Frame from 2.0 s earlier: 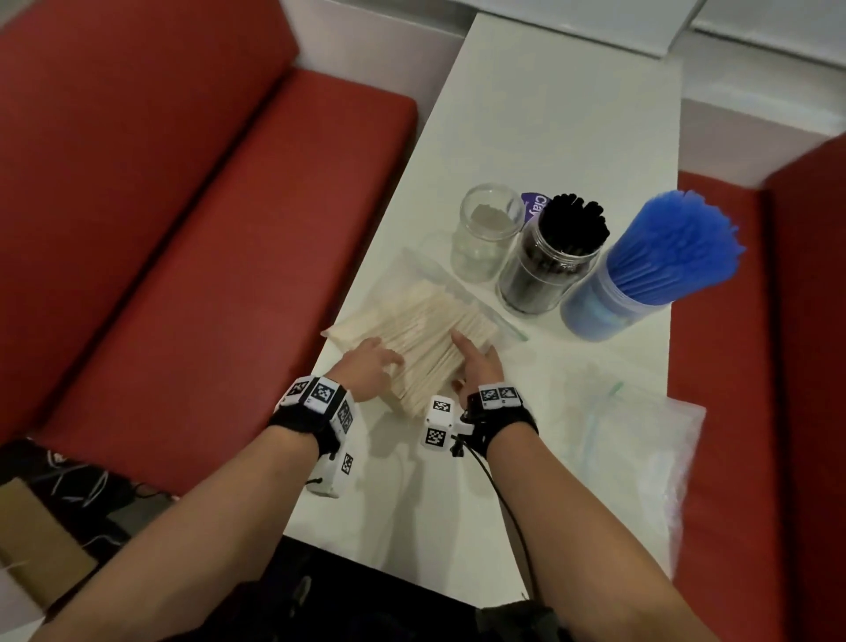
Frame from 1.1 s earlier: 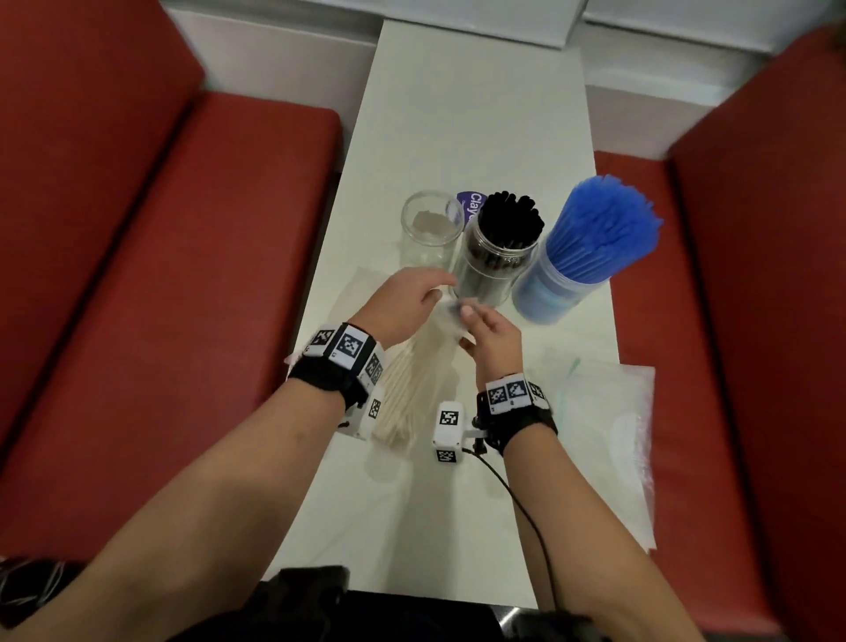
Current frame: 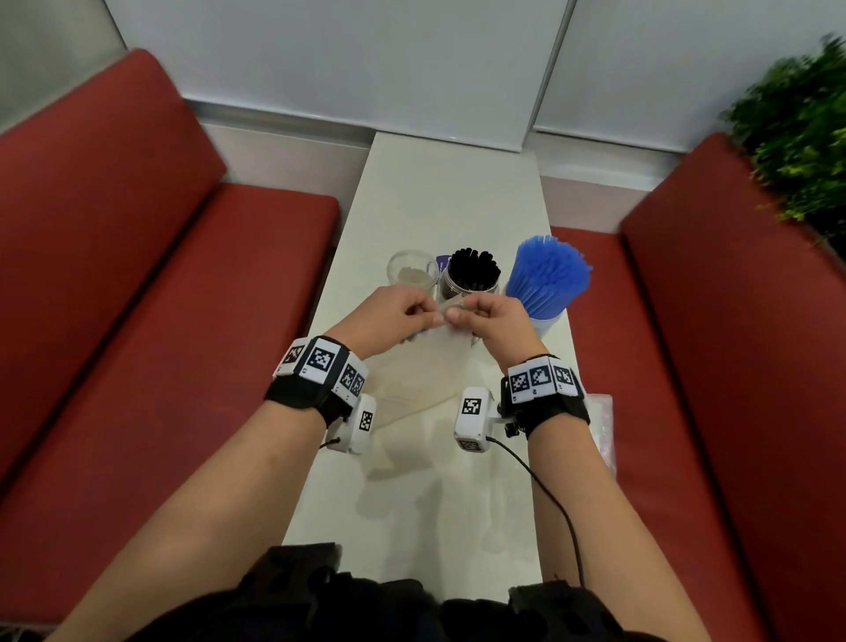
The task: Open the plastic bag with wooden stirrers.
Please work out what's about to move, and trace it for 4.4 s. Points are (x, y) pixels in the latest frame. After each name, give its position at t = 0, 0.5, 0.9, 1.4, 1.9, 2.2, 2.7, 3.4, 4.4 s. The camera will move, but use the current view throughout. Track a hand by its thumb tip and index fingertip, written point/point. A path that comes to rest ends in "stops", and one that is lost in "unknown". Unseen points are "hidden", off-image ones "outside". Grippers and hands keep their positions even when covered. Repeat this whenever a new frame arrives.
clear zip bag of wooden stirrers: (420, 368) (417, 373) (420, 373) (419, 369) (413, 358) (416, 363) (416, 394) (408, 384) (418, 371)
left hand: (440, 321)/(430, 324) (436, 330)/(432, 332) (443, 325)/(444, 333) (443, 315)/(432, 336) (419, 309)/(426, 318) (416, 331)/(424, 331) (446, 352)/(451, 328) (395, 335)/(388, 346) (385, 339)/(396, 358)
right hand: (446, 314)/(449, 313) (447, 309)/(452, 330) (455, 327)/(438, 331) (449, 320)/(448, 323) (437, 326)/(442, 328) (443, 341)/(440, 338) (450, 346)/(445, 349) (443, 375)/(446, 364) (438, 346)/(430, 356)

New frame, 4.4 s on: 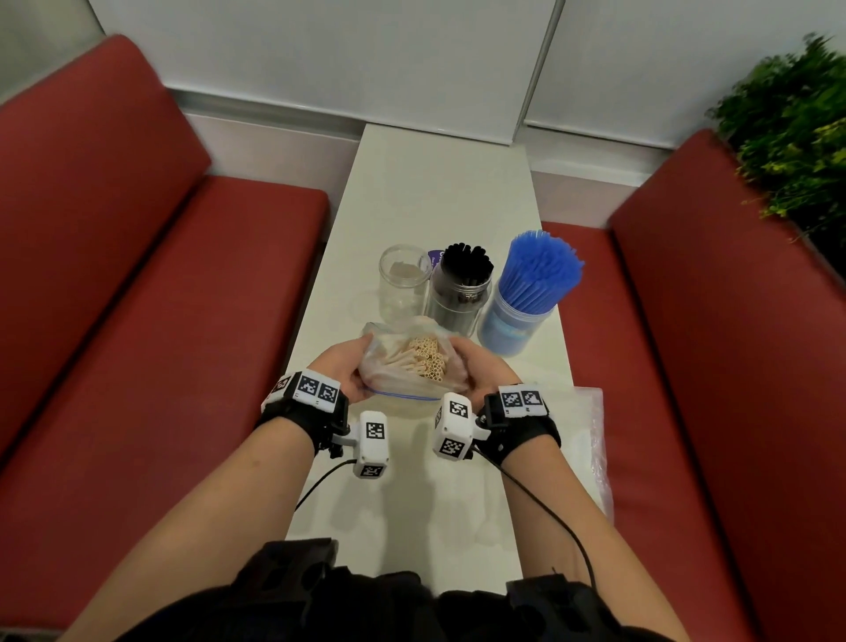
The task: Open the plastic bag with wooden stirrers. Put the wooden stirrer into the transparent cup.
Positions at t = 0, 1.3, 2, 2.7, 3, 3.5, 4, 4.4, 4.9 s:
clear zip bag of wooden stirrers: (412, 367) (414, 386) (416, 383) (411, 382) (410, 375) (410, 375) (406, 391) (399, 392) (403, 377)
left hand: (378, 335)/(390, 354) (364, 381)/(371, 385) (372, 381)/(387, 366) (394, 382)/(398, 361) (412, 379)/(408, 342) (405, 369)/(403, 359) (389, 401)/(387, 377) (382, 410)/(378, 365) (384, 356)/(384, 352)
right hand: (432, 341)/(424, 352) (443, 367)/(440, 367) (457, 374)/(451, 371) (432, 406)/(421, 359) (434, 400)/(434, 355) (417, 409)/(426, 356) (424, 414)/(423, 363) (414, 406)/(419, 361) (412, 399)/(424, 351)

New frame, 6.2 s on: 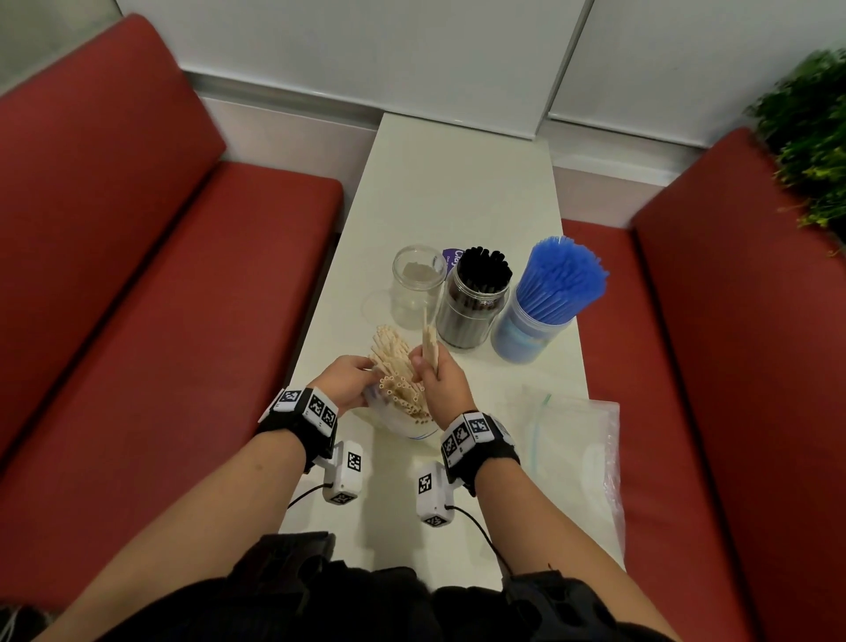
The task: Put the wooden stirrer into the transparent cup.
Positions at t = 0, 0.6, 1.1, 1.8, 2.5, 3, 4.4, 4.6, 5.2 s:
bunch of wooden stirrers: (431, 357) (448, 295) (447, 195) (408, 273) stops
bunch of wooden stirrers: hidden hidden hidden hidden hidden hidden (428, 368) (438, 319) (469, 192)
left hand: (379, 378)/(384, 380) (374, 371)/(382, 370) (368, 358)/(378, 355) (362, 361)/(374, 355) (368, 374)/(373, 369) (377, 368)/(389, 361) (371, 378)/(386, 365) (370, 377)/(386, 362) (368, 364)/(382, 350)
right hand: (417, 359)/(413, 362) (423, 259)/(424, 278) (407, 159)/(430, 190) (400, 230)/(409, 235) (425, 410)/(410, 374) (414, 363)/(415, 356) (399, 364)/(404, 376) (404, 301)/(413, 319) (441, 157)/(458, 190)

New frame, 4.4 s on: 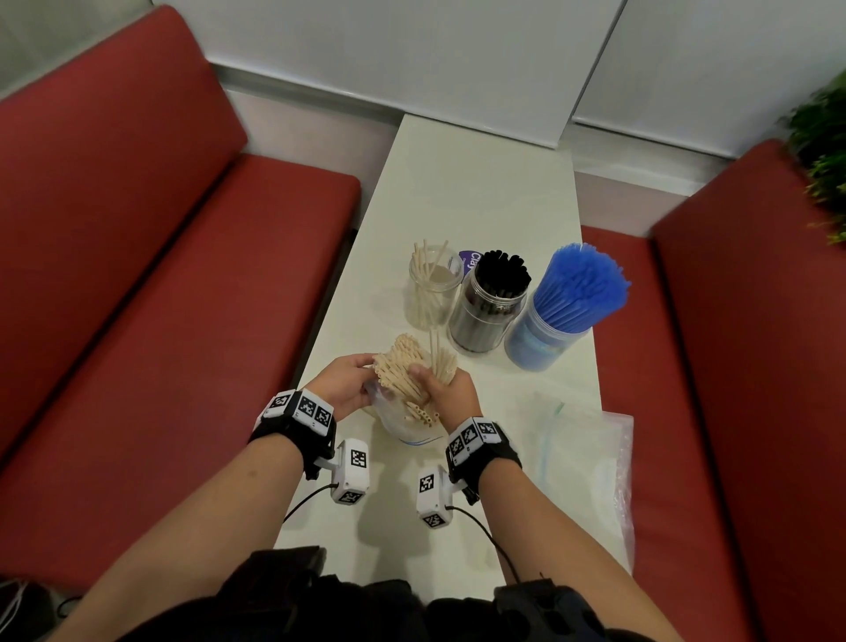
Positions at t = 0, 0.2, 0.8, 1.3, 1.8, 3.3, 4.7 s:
clear zip bag of wooden stirrers: (407, 397) (409, 389) (418, 386) (413, 381) (408, 379) (409, 394) (410, 374)
bunch of wooden stirrers: (442, 371) (454, 323) (494, 194) (452, 234) (429, 267) hidden hidden
left hand: (383, 377)/(398, 366) (381, 377)/(398, 362) (380, 364)/(395, 351) (377, 351)/(388, 341) (376, 348)/(389, 340) (385, 381)/(403, 370) (382, 355)/(393, 347)
right hand: (412, 365)/(417, 378) (421, 302)/(429, 321) (467, 158)/(482, 192) (425, 215)/(438, 240) (421, 242)/(433, 248) (426, 399)/(438, 374) (412, 298)/(430, 314)

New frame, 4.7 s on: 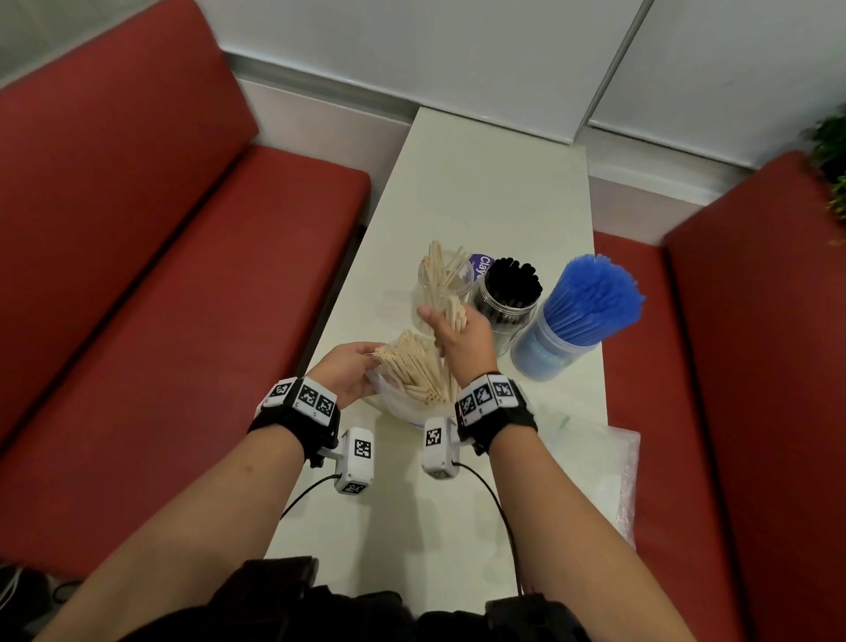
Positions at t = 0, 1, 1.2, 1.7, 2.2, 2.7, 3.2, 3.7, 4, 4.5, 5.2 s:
bunch of wooden stirrers: (453, 331) (459, 233) (453, 248) hidden hidden hidden hidden hidden hidden hidden hidden
bunch of wooden stirrers: hidden hidden hidden hidden hidden hidden hidden (417, 388) (429, 364) (435, 323) (528, 168)
left hand: (386, 361)/(398, 353) (379, 350)/(396, 332) (380, 348)/(395, 332) (380, 351)/(391, 337) (378, 353)/(387, 345) (375, 367)/(389, 350) (378, 368)/(393, 349) (387, 362)/(398, 345) (386, 356)/(398, 349) (389, 361)/(401, 353) (388, 357)/(402, 345)
right hand: (420, 305)/(438, 323) (439, 197)/(455, 224) (431, 217)/(448, 239) (414, 251)/(421, 225) (424, 264)/(439, 231) (445, 378)/(414, 379) (424, 402)/(404, 382) (409, 397)/(405, 379) (411, 371)/(423, 385) (419, 318)/(412, 338) (499, 140)/(507, 171)

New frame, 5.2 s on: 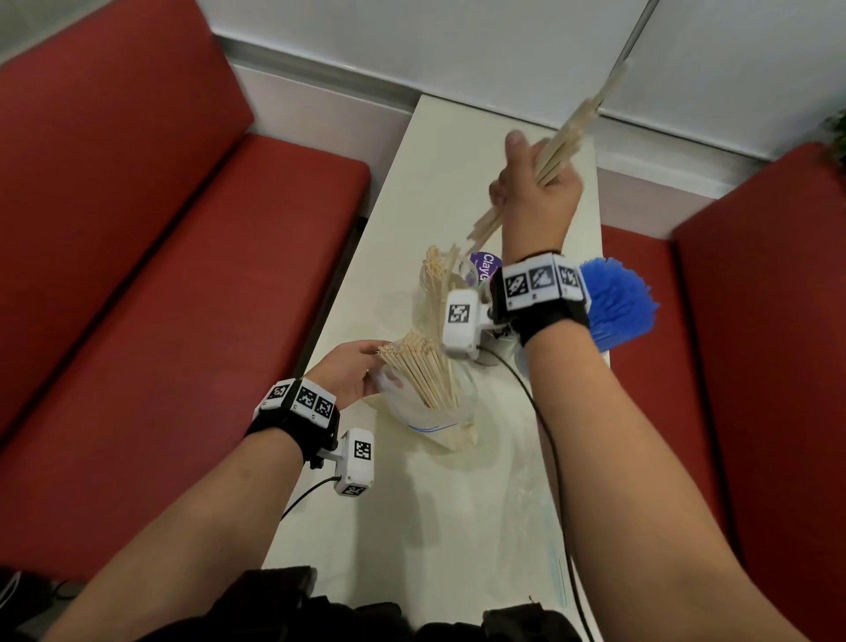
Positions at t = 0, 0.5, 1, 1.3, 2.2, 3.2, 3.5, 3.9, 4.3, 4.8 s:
clear zip bag of wooden stirrers: (427, 393) (421, 385) (418, 389) (409, 383) (416, 395) (409, 383) (412, 381) (429, 382) stops
bunch of wooden stirrers: (539, 172) (473, 226) hidden hidden hidden hidden hidden hidden hidden hidden
bunch of wooden stirrers: hidden hidden hidden hidden hidden (434, 363) (462, 303) (502, 188) (467, 229) hidden
left hand: (387, 366)/(402, 353) (384, 356)/(396, 342) (378, 363)/(394, 345) (383, 359)/(394, 346) (379, 387)/(392, 369) (375, 368)/(387, 355) (377, 365)/(391, 354) (376, 357)/(390, 346) (377, 352)/(390, 340) (378, 350)/(391, 337)
right hand: (508, 140)/(516, 176) (450, 209)/(457, 233) (448, 228)/(443, 230) (429, 323)/(417, 317) (433, 397)/(438, 388) (432, 367)/(429, 356) (444, 258)/(446, 263) (489, 126)/(510, 158) (446, 195)/(468, 221) (433, 222)/(430, 217)

